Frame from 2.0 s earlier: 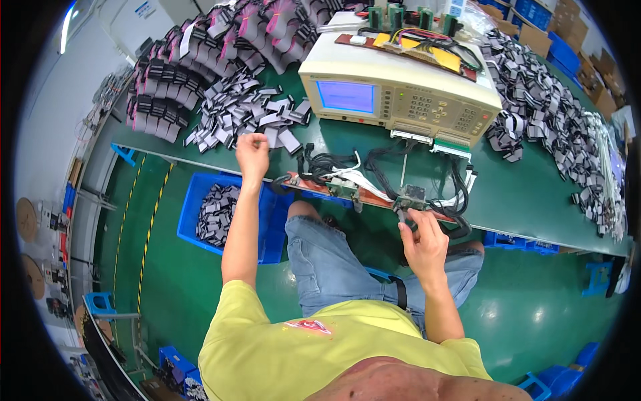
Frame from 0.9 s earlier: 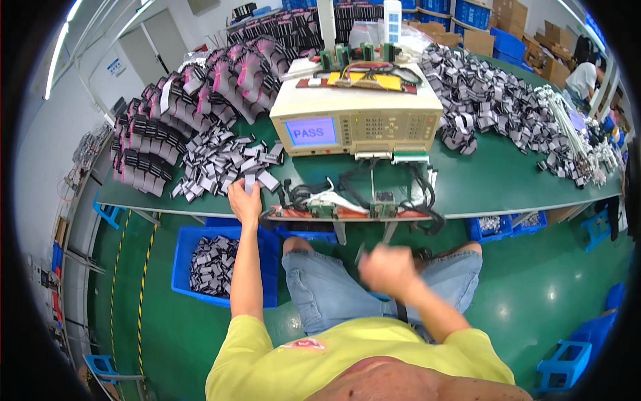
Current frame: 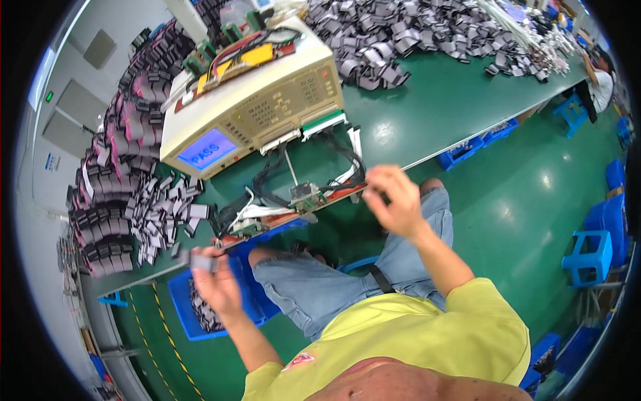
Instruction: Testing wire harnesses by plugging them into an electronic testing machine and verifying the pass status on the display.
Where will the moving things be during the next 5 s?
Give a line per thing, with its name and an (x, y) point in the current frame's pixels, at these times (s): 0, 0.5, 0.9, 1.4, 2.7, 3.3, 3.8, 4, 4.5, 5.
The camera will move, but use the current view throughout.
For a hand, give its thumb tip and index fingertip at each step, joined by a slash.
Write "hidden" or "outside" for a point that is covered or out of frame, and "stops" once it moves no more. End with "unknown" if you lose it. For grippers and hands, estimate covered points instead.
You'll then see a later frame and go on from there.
grey ribbon cable with black connectors: (203, 262) (334, 242) (338, 251) (314, 217) (309, 226) (305, 212) (303, 209) (304, 206) (309, 211) (311, 210)
grey ribbon cable with black connectors: (198, 212) (198, 212) (198, 212) (198, 212) (198, 212) (198, 212) (198, 212) (198, 212) (203, 205) (206, 200)
left hand: (196, 269)/(199, 248) (329, 253)/(329, 226) (327, 258)/(314, 254) (304, 228)/(292, 219) (305, 231)/(297, 219) (309, 216)/(300, 211) (305, 215)/(298, 208) (303, 211)/(298, 207) (206, 212)/(204, 203) (201, 208)/(199, 197)
right hand: (362, 198)/(368, 180) (345, 251)/(345, 244) (352, 253)/(356, 244) (328, 212)/(332, 200) (308, 235)/(309, 220) (306, 215)/(311, 210) (304, 213)/(309, 211) (303, 208)/(312, 209) (306, 217)/(313, 210) (309, 219)/(318, 212)

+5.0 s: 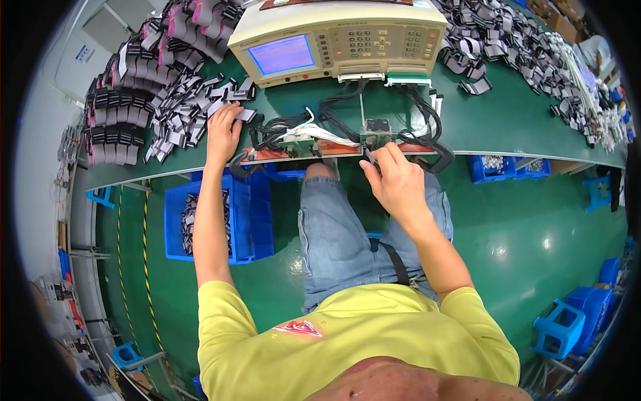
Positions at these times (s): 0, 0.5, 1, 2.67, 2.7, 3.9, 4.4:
grey ribbon cable with black connectors: (245, 115) (243, 113) (241, 110) (220, 110) (219, 110) (379, 223) (372, 233)
right hand: (364, 163)/(376, 159) (362, 169)/(377, 162) (364, 163)/(376, 162) (458, 108)/(465, 100) (458, 108)/(465, 100) (408, 224)/(395, 208) (399, 236)/(387, 225)

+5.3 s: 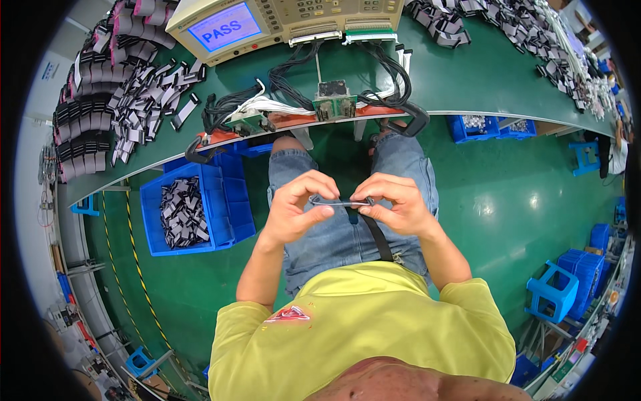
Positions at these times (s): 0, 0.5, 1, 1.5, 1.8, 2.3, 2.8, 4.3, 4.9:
grey ribbon cable with black connectors: (340, 204) (343, 198) (346, 196) (345, 175) (343, 182) (352, 202) (348, 197) (344, 189) (332, 150)
left hand: (335, 215)/(332, 196) (331, 219)/(334, 194) (330, 210)/(330, 201) (340, 201)/(345, 194) (335, 190)/(333, 181) (326, 211)/(324, 192) (333, 210)/(328, 186) (326, 197)/(319, 184) (312, 161)/(307, 145)
right hand: (362, 208)/(358, 198) (375, 200)/(366, 197) (367, 198)/(366, 181) (350, 213)/(354, 190) (353, 213)/(360, 196) (385, 208)/(373, 200) (388, 195)/(372, 190) (363, 204)/(368, 193) (355, 160)/(360, 142)

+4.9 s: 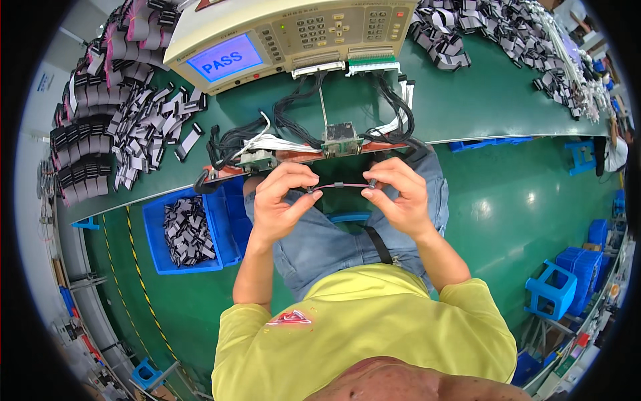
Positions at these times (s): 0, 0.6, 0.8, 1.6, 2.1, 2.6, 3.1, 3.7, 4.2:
grey ribbon cable with black connectors: (340, 185) (336, 169) (334, 166) (332, 164) (327, 188) (328, 165) stops
left hand: (320, 195)/(315, 181) (320, 188)/(311, 174) (318, 185)/(309, 171) (319, 182)/(310, 168) (328, 194)/(323, 183) (329, 173)/(322, 162) (328, 171)/(323, 162) (327, 168)/(322, 165) (329, 164)/(322, 166)
right hand: (361, 194)/(366, 177) (360, 167)/(369, 156) (358, 165)/(368, 155) (360, 158)/(367, 152) (330, 201)/(336, 175) (331, 170)/(338, 165) (329, 166)/(337, 162) (329, 166)/(339, 162) (332, 161)/(340, 162)

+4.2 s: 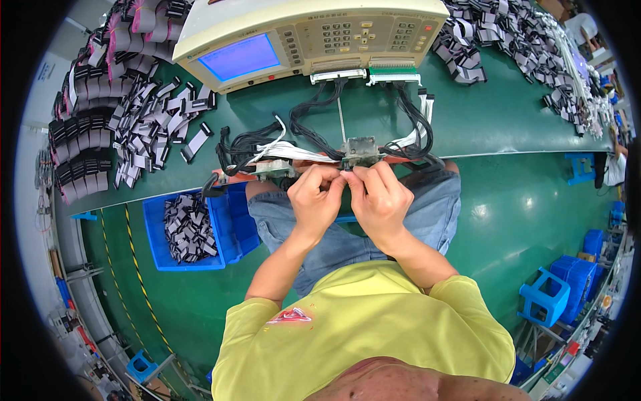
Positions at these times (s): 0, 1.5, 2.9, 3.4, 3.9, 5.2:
grey ribbon cable with black connectors: (344, 170) (353, 175) (450, 198) (481, 65) hidden hidden
grey ribbon cable with black connectors: (196, 142) (196, 142) (196, 142) (197, 139) (193, 143) (365, 219)
left hand: (344, 174)/(337, 175) (182, 144)/(184, 161) (186, 136)/(187, 150) (189, 138)/(181, 144) (179, 140)/(174, 142) (362, 217)/(359, 195)
right hand: (348, 172)/(357, 174) (358, 186)/(367, 183) (441, 198)/(451, 208) (484, 66)/(488, 64) (456, 137)/(461, 124) (359, 223)/(354, 188)

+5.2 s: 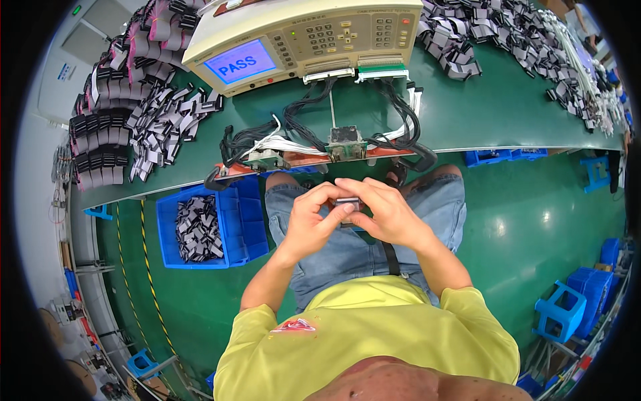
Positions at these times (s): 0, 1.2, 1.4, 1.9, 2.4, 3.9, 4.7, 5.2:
grey ribbon cable with black connectors: (347, 206) (354, 212) (348, 212) (346, 219) (345, 197) (340, 185) (341, 187) (342, 181)
left hand: (352, 211)/(349, 189) (340, 225)/(336, 209) (331, 224)/(326, 208) (333, 232)/(331, 218) (327, 206)/(316, 198) (323, 194)/(316, 180) stops
right hand: (349, 218)/(341, 179) (369, 225)/(365, 201) (368, 225)/(367, 209) (361, 226)/(363, 218) (360, 209)/(369, 201) (360, 192)/(367, 175) (360, 194)/(368, 175) (361, 185)/(371, 174)

